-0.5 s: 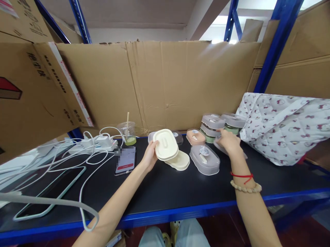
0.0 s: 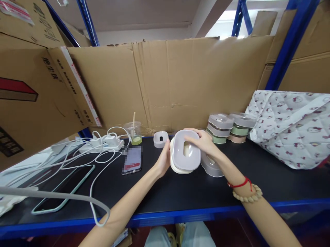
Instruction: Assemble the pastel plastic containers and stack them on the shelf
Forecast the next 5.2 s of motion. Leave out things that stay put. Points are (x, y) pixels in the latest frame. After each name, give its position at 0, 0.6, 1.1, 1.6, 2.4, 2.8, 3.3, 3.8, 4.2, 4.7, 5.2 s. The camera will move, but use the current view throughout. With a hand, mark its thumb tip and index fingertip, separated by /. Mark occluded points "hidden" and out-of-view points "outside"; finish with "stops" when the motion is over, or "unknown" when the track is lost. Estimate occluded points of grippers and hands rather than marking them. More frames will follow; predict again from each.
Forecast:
cream oval container base: (180, 163) (182, 152) (155, 139) (162, 142) hidden hidden hidden hidden hidden hidden hidden
lavender-gray slotted container body: (186, 150) (182, 153) (154, 138) (161, 141) (164, 145) (164, 146) (165, 146) (163, 146) (166, 146) (200, 130) (195, 133)
clear oval lid with knob: (181, 138) (181, 138) (181, 138) (179, 137) (162, 140) (164, 140) (165, 141) (163, 141) (164, 140) (199, 125) (195, 129)
left hand: (175, 140)/(180, 141) (181, 149)/(179, 142) (150, 137)/(151, 133) (154, 138)/(157, 136) (153, 139)/(161, 135) (156, 133)/(162, 135) (152, 139)/(162, 135) (157, 134)/(160, 134) (160, 135)/(162, 135) (169, 143)/(168, 137) (170, 145)/(174, 143)
right hand: (183, 132)/(180, 132) (182, 134)/(179, 132) (178, 145)/(180, 135) (173, 141)/(180, 132) (166, 150)/(165, 137) (166, 154)/(165, 140) (166, 151)/(167, 137) (165, 153)/(165, 138) (172, 140)/(169, 137) (199, 122)/(202, 118) (196, 128)/(197, 123)

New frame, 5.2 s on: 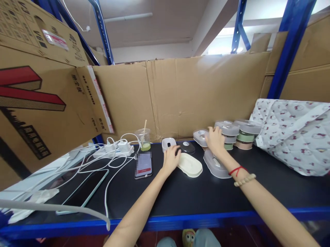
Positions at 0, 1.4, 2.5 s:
lavender-gray slotted container body: (203, 139) (207, 136) (212, 138)
clear oval lid with knob: (203, 135) (208, 133) (212, 134)
lavender-gray slotted container body: (169, 145) (170, 136) (181, 141)
cream oval container base: (189, 165) (189, 165) (184, 141)
left hand: (180, 151)/(183, 148) (167, 140)/(167, 134) (179, 135)/(177, 137)
right hand: (203, 134)/(204, 130) (203, 138)/(208, 133) (186, 137)/(182, 137)

